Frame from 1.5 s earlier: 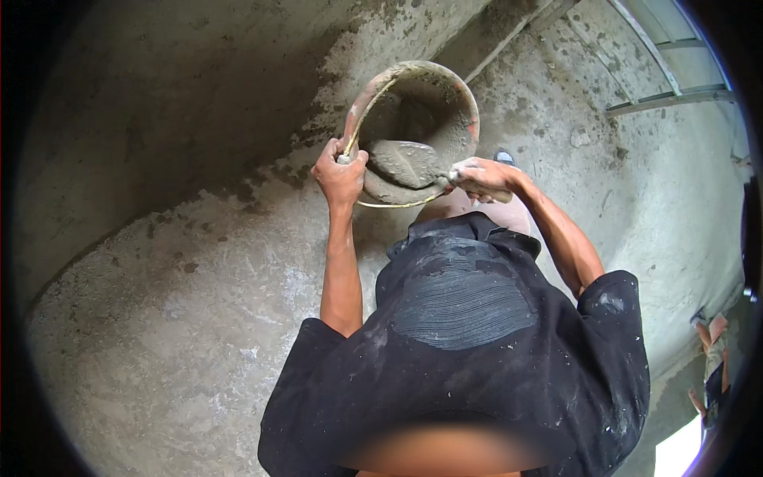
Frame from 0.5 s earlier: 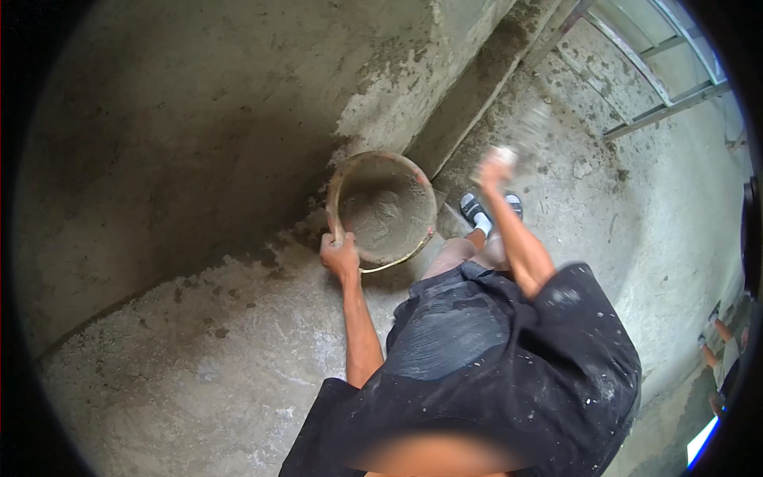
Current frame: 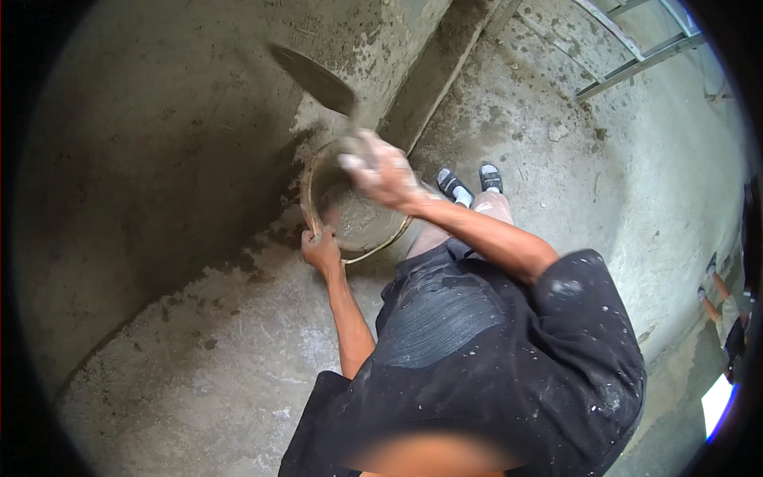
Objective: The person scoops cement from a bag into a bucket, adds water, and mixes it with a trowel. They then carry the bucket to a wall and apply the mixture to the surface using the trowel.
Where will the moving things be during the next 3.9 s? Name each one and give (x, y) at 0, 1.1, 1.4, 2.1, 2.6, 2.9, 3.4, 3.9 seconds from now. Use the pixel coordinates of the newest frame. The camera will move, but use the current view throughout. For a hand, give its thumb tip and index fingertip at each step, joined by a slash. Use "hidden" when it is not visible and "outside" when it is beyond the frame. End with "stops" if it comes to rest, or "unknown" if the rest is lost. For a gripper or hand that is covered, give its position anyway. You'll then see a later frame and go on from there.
red cement-coated plastic bucket: (356, 200) (390, 174) (368, 170) (349, 198) (362, 190) (381, 177) (379, 163) (382, 169)
pointed trowel with wooden handle: (331, 95) (400, 206) (435, 173) (287, 86) (432, 151) (406, 146) (409, 139) (402, 168)
left hand: (326, 229)/(321, 234) (346, 197)/(334, 200) (329, 200)/(322, 207) (316, 227)/(311, 231) (329, 218)/(323, 223) (348, 201)/(337, 202) (349, 187)/(337, 175) (348, 184)/(336, 165)
right hand: (348, 160)/(357, 136) (434, 214)/(430, 217) (463, 209)/(461, 207) (277, 152)/(280, 131) (448, 188)/(451, 172) (426, 175)/(427, 165) (436, 170)/(439, 164) (417, 187)/(427, 175)

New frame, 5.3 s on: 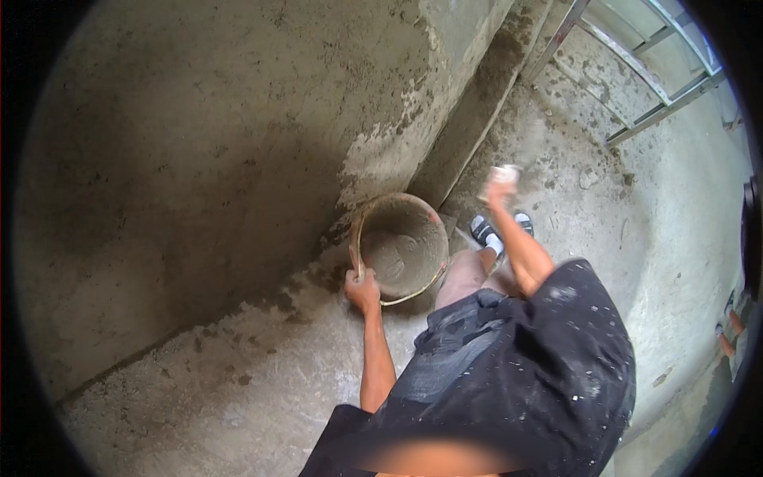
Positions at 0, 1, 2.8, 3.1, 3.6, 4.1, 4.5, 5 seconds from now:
red cement-coated plastic bucket: (399, 247) (433, 230) (395, 251) (405, 235) (457, 211) (489, 216) (493, 203) (501, 207)
pointed trowel with wooden handle: (513, 155) (449, 202) (399, 85) (441, 99) (488, 194) (483, 222) (496, 214) (506, 198)
left hand: (366, 272)/(360, 278) (413, 246)/(401, 238) (368, 281)/(363, 286) (375, 263)/(369, 268) (425, 238)/(414, 238) (456, 245)/(443, 233) (438, 246)/(427, 240) (437, 248)/(427, 248)
right hand: (490, 168)/(497, 167) (475, 224)/(472, 214) (385, 118)/(393, 113) (441, 156)/(448, 139) (512, 230)/(511, 216) (503, 249)/(507, 239) (515, 248)/(517, 229) (531, 244)/(525, 222)

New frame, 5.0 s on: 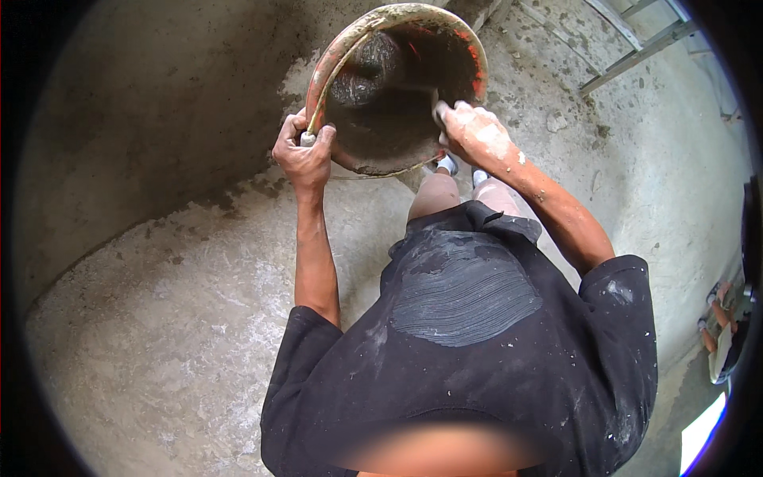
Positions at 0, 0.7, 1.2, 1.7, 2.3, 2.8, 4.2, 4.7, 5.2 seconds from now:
red cement-coated plastic bucket: (396, 88) (406, 96) (404, 91) (392, 86) (392, 95) (373, 89) (328, 146) (349, 123) (378, 119)
pointed trowel with wooden handle: (420, 92) (395, 106) (402, 108) (418, 113) (425, 103) (396, 117) (506, 79) outside (554, 163)
left hand: (329, 122)/(318, 121) (338, 122)/(327, 115) (334, 119)/(325, 113) (327, 116)/(318, 111) (360, 119)/(345, 112) (307, 105)/(292, 98) (305, 162)/(298, 159) (320, 143)/(311, 137) (356, 136)/(343, 139)
right hand: (449, 140)/(442, 117) (455, 139)/(436, 110) (462, 142)/(445, 114) (460, 141)/(451, 114) (444, 127)/(441, 109) (410, 105)/(412, 121) (480, 99)/(482, 99) outside/(346, 1) (545, 186)/(550, 194)

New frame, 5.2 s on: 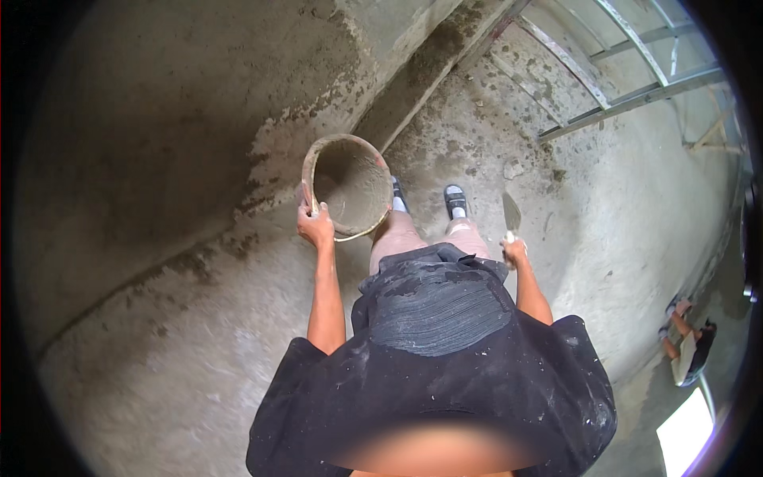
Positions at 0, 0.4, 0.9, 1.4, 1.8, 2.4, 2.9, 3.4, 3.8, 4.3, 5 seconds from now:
red cement-coated plastic bucket: (347, 185) (370, 217) (369, 229) (393, 218) (412, 234) (405, 231) (406, 235) (405, 241) (398, 244) (405, 238) (403, 236)
pointed trowel with wooden handle: (511, 219) (542, 214) (494, 173) (470, 125) (424, 142) (479, 146) (409, 171) (420, 167) (400, 173) (405, 169) (450, 170)
left hand: (326, 202)/(313, 204) (346, 242)/(342, 248) (361, 259)/(359, 264) (396, 247)/(395, 249) (418, 261)/(415, 262) (415, 255)/(411, 258) (416, 257)/(413, 258) (415, 262)/(414, 264) (410, 262)/(410, 264) (413, 258)/(412, 261) (413, 256)/(413, 258)
right hand: (501, 242)/(506, 248) (532, 235)/(538, 240) (497, 197)/(504, 197) (466, 141)/(477, 140) (433, 160)/(431, 157) (467, 164)/(479, 161) (417, 195)/(420, 184) (419, 196)/(420, 187) (410, 194)/(411, 183) (419, 188)/(414, 185) (454, 156)/(450, 148)

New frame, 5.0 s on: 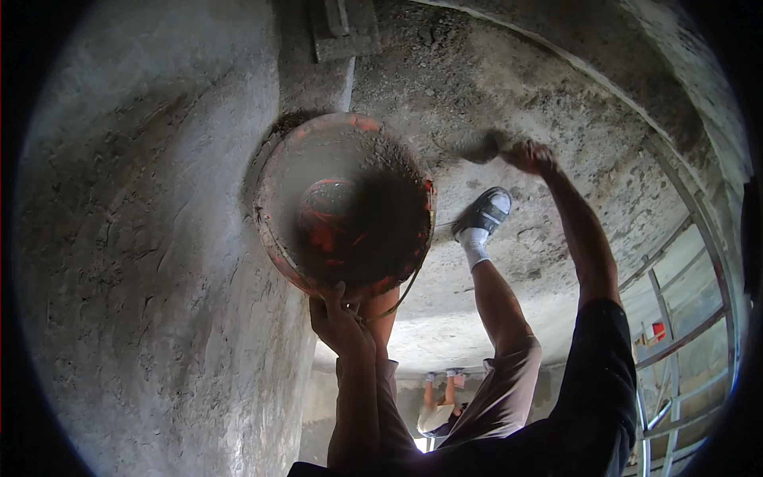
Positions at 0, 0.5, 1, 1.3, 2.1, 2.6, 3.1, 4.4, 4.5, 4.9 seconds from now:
red cement-coated plastic bucket: (345, 206) (326, 214) (346, 204) (340, 208) (313, 226) (329, 218) (323, 214) (440, 235) (449, 225) (419, 209)
pointed trowel with wooden handle: (486, 148) (432, 59) (505, 110) (473, 79) (415, 133) (418, 81) (392, 94) (321, 182) (333, 144) (321, 99)
left hand: (337, 285)/(330, 279) (328, 292)/(324, 285) (344, 285)/(335, 277) (340, 291)/(330, 282) (323, 302)/(316, 296) (333, 293)/(323, 284) (331, 292)/(321, 284) (457, 281)/(452, 281) (463, 275)/(460, 278) (444, 272)/(442, 276)
right hand: (514, 149)/(525, 139) (467, 76)/(463, 64) (540, 119)/(539, 119) (511, 78)/(510, 72) (446, 126)/(459, 110) (450, 79)/(465, 86) (419, 87)/(448, 93) (354, 177)/(356, 155) (372, 143)/(366, 123) (356, 78)/(373, 87)

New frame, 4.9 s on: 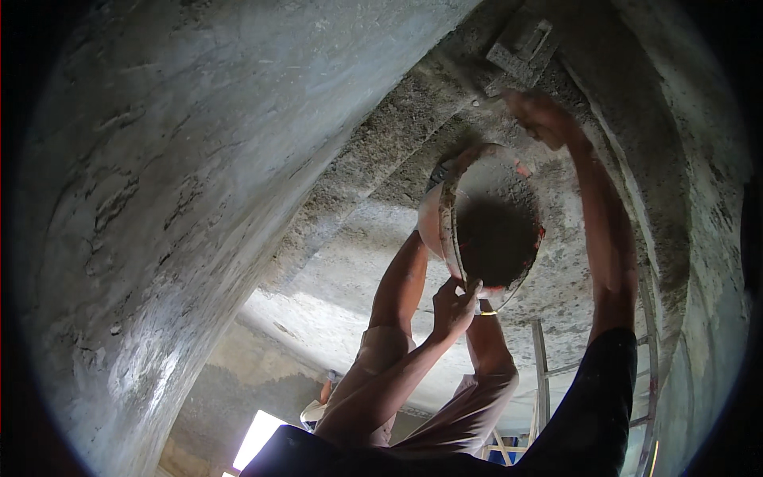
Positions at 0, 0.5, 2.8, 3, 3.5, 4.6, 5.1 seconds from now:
red cement-coated plastic bucket: (484, 221) (460, 224) (500, 192) (510, 195) (515, 203) (545, 209) (540, 204)
pointed trowel with wooden handle: (472, 86) (513, 15) (663, 239) (652, 211) (662, 233) (646, 176) (651, 282)
left hand: (478, 282)/(469, 285) (450, 280)/(440, 284) (462, 269)/(455, 257) (471, 269)/(469, 266) (472, 288)/(467, 274) (517, 300)/(504, 275) (516, 287)/(505, 268)
right hand: (514, 95)/(515, 110) (493, 61)/(523, 41) (639, 249)/(646, 250) (629, 233)/(642, 232) (635, 234)/(645, 234) (618, 201)/(639, 201) (640, 268)/(642, 277)

